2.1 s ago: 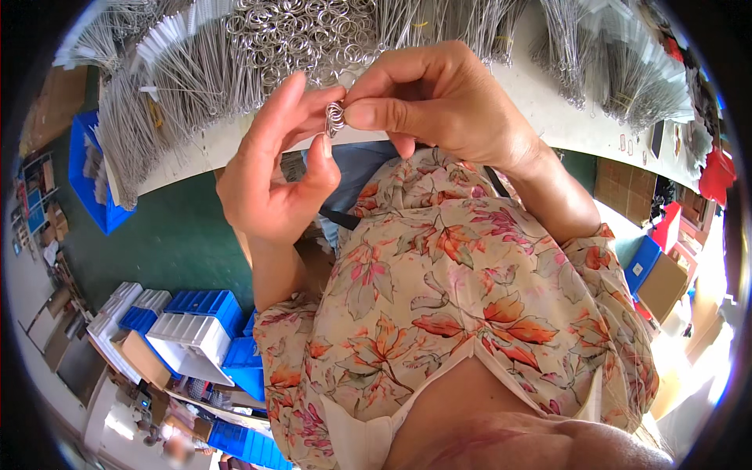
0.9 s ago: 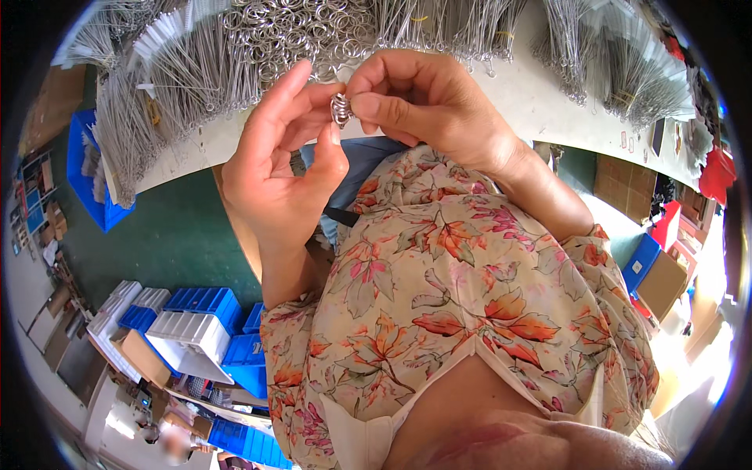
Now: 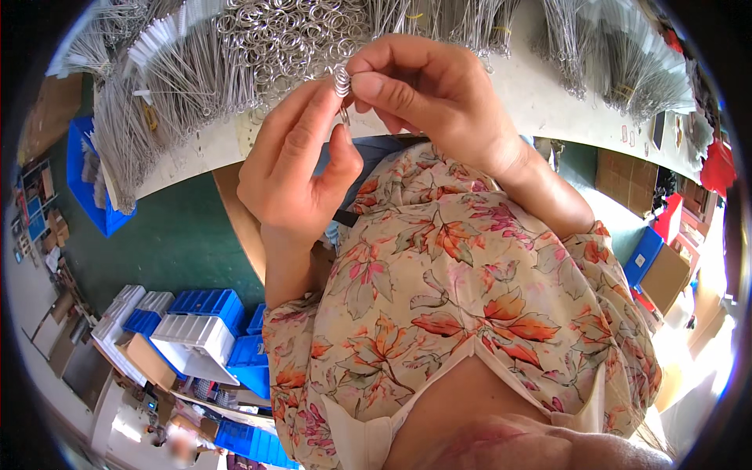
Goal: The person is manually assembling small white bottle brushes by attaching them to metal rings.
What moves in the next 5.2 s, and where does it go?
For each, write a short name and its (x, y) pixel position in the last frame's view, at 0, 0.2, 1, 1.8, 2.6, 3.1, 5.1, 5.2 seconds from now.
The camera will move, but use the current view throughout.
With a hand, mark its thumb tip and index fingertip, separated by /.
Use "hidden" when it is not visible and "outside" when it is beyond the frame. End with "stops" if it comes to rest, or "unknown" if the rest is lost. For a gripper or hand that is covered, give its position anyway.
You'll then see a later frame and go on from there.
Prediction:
metal ring: (344, 114) (328, 115) (319, 117) hidden (423, 98) stops
bunch of white bottle brushes: (342, 82) (345, 94) (337, 132) (517, 105) (455, 106) stops
bunch of thin white bottle brushes: hidden hidden hidden hidden outside outside (495, 81) (455, 9)
left hand: (334, 120)/(327, 81) (328, 126)/(309, 85) (309, 129)/(301, 81) (130, 124)/(126, 129) (155, 89)/(155, 101) (112, 80)/(113, 70) (413, 44)/outside (410, 38)/outside
right hand: (363, 83)/(356, 84) (365, 94)/(352, 99) (363, 135)/(349, 129) (441, 108)/(432, 96) outside outside outside/(471, 2) (474, 8)/(451, 19)

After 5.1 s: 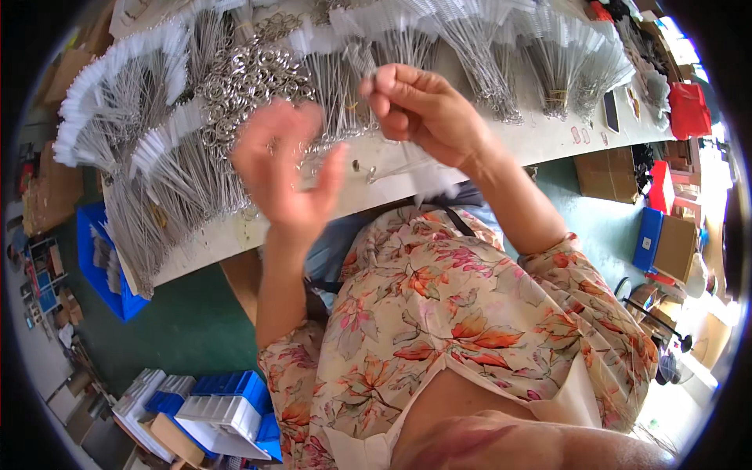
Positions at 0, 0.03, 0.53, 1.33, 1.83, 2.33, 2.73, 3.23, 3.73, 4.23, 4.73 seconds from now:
metal ring: (371, 176) (371, 176) (367, 176) (360, 176) (347, 180) (319, 170) (296, 166) (286, 172) (207, 204) hidden hidden
bunch of white bottle brushes: (414, 167) (414, 167) (435, 162) (476, 154) (354, 190) (315, 176) (308, 168) (327, 180) (268, 176) (271, 289) hidden
bunch of thin white bottle brushes: (409, 153) (363, 104) (377, 201) (451, 140) (379, 195) (329, 186) hidden hidden hidden hidden hidden
left hand: (341, 143)/(305, 106) (334, 142)/(274, 97) (384, 211)/(369, 187) (353, 178)/(355, 171) (346, 193)/(344, 162) (312, 179)/(301, 140) (291, 159)/(293, 146) (262, 171)/(278, 159) (172, 225)/(184, 199) (280, 264)/(282, 266) (308, 257)/(306, 258)
right hand: (391, 76)/(373, 93) (378, 96)/(363, 113) (385, 191)/(384, 206) (394, 188)/(387, 183) (386, 186)/(375, 188) (342, 183)/(335, 179) (346, 172)/(333, 169) (316, 172)/(308, 169) (262, 217)/(254, 202) (334, 222)/(330, 218) (331, 222)/(328, 220)

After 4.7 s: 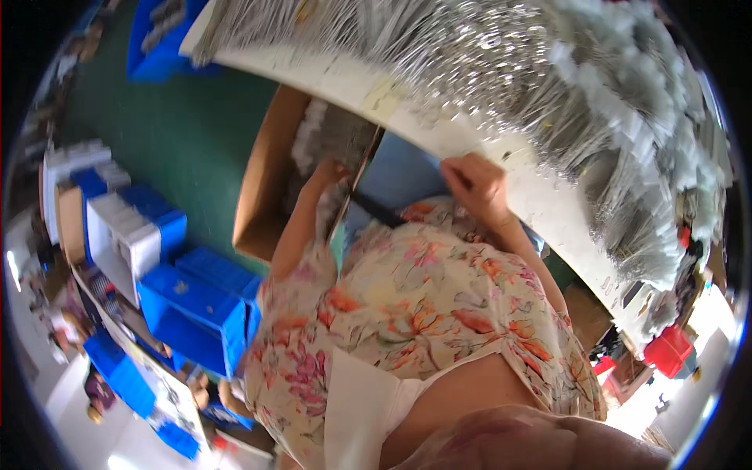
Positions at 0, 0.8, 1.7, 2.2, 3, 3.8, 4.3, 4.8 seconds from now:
bunch of white bottle brushes: hidden hidden (669, 50) (671, 178) (661, 135) (662, 131) (605, 117) (522, 190)
left hand: (353, 171)/(349, 170) outside outside outside (381, 10)/(388, 15) (562, 68)/(564, 71) (555, 107)/(553, 110) (546, 172)/(565, 169)
right hand: (452, 169)/(454, 166) (555, 189)/(552, 183) (664, 49)/(659, 46) (675, 179)/(672, 190) (657, 143)/(657, 144) (674, 124)/(664, 115) (590, 111)/(568, 97) (582, 144)/(569, 133)

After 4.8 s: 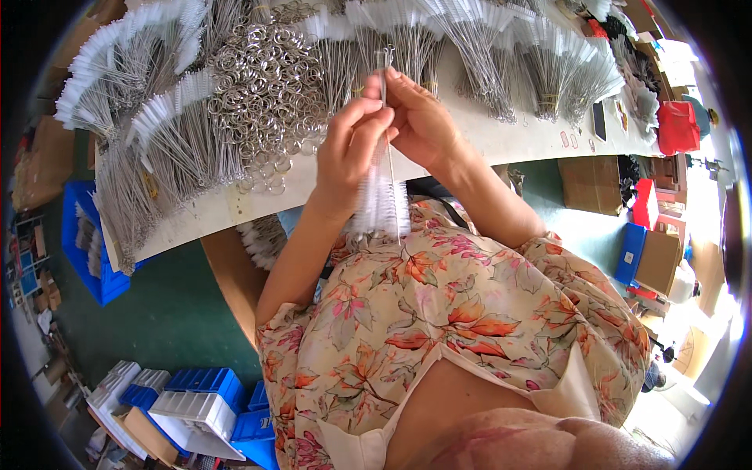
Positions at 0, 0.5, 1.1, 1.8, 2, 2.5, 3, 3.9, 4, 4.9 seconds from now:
bunch of white bottle brushes: (383, 170) (492, 130) (484, 127) (425, 127) (427, 130) (323, 180) (304, 154) (433, 138) (443, 137) (429, 141)
metal ring: hidden hidden (326, 146) (333, 146) (321, 162) (309, 156) (299, 153) (362, 172) stops
left hand: (390, 131)/(395, 113) (391, 182)/(390, 171) (328, 159)/(321, 151) (322, 146)/(317, 126) (312, 157)/(313, 137) (311, 173)/(299, 139) (299, 166)/(291, 130) (132, 187)/(128, 191) (122, 186)/(119, 192) (106, 165)/(108, 162)
right hand: (399, 69)/(377, 75) (433, 151)/(431, 148) (416, 145)/(419, 143) (350, 177)/(347, 166) (350, 184)/(344, 178) (334, 174)/(329, 166) (315, 152)/(313, 156) (382, 170)/(374, 163) (382, 165)/(373, 157) outside

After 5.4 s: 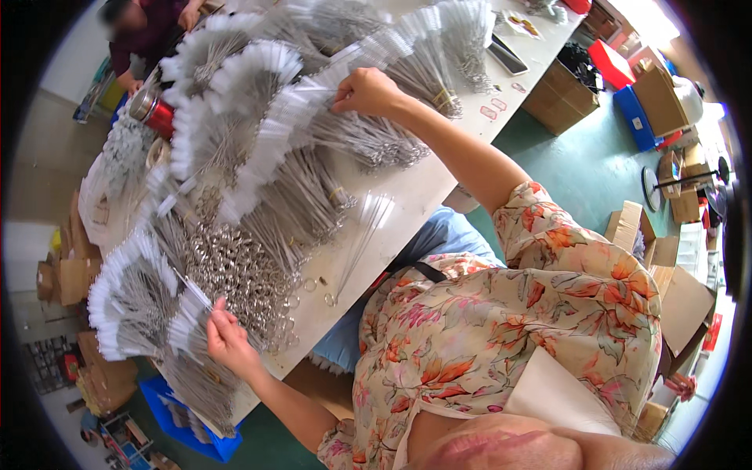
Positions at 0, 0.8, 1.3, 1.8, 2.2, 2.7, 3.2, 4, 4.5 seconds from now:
metal ring: (330, 300) (330, 300) (330, 300) (330, 300) (330, 300) hidden hidden (321, 292) (306, 289)
bunch of thin white bottle brushes: (327, 96) (477, 27) (268, 171) (254, 226) (259, 236) (320, 296) (325, 258) (421, 190) (374, 237)
left hand: (213, 313)/(219, 299) (234, 313)/(243, 302) (283, 238)/(279, 222) (265, 265)/(275, 265) (281, 257)/(284, 257) (310, 264)/(299, 253) (304, 280)/(275, 276) (341, 297)/(322, 291) (304, 295)/(303, 298)
right hand: (337, 108)/(342, 99) (474, 19)/(481, 20) (276, 175)/(266, 200) (255, 237)/(243, 256) (264, 253)/(253, 267) (293, 220)/(278, 233) (291, 216)/(284, 235) (388, 245)/(390, 243) (328, 282)/(324, 280)

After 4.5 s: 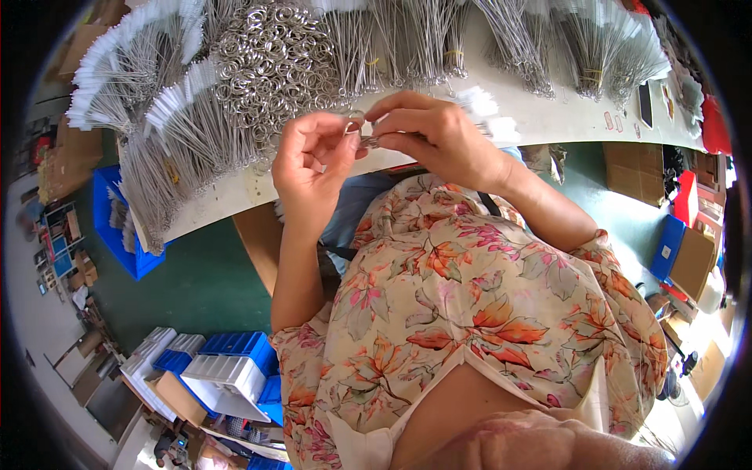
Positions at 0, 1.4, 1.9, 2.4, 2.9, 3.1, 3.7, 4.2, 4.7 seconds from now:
bunch of white bottle brushes: (468, 105) (363, 127) (372, 147) (335, 147) (414, 111) (394, 44) (177, 179) (160, 157) (158, 190)
metal ring: (351, 129) (360, 111) (338, 114) (299, 122) (275, 127) (249, 141) (283, 267) (280, 212) (249, 238)
bunch of thin white bottle brushes: (482, 129) (368, 123) hidden hidden hidden hidden hidden hidden hidden
left hand: (352, 134)/(349, 137) (349, 121)/(351, 77) (338, 103)/(339, 84) (275, 115)/(287, 112) (239, 122)/(252, 122) (205, 189)/(246, 188) (222, 195)/(223, 189) (223, 163)/(217, 154) (178, 212)/(193, 180)
right hand: (392, 138)/(385, 132) (381, 126)/(376, 118) (381, 115)/(372, 116) (336, 132)/(331, 124) (298, 133)/(282, 130) (286, 139)/(250, 133) (256, 247)/(259, 227) (213, 127)/(195, 127) (191, 177)/(184, 176)

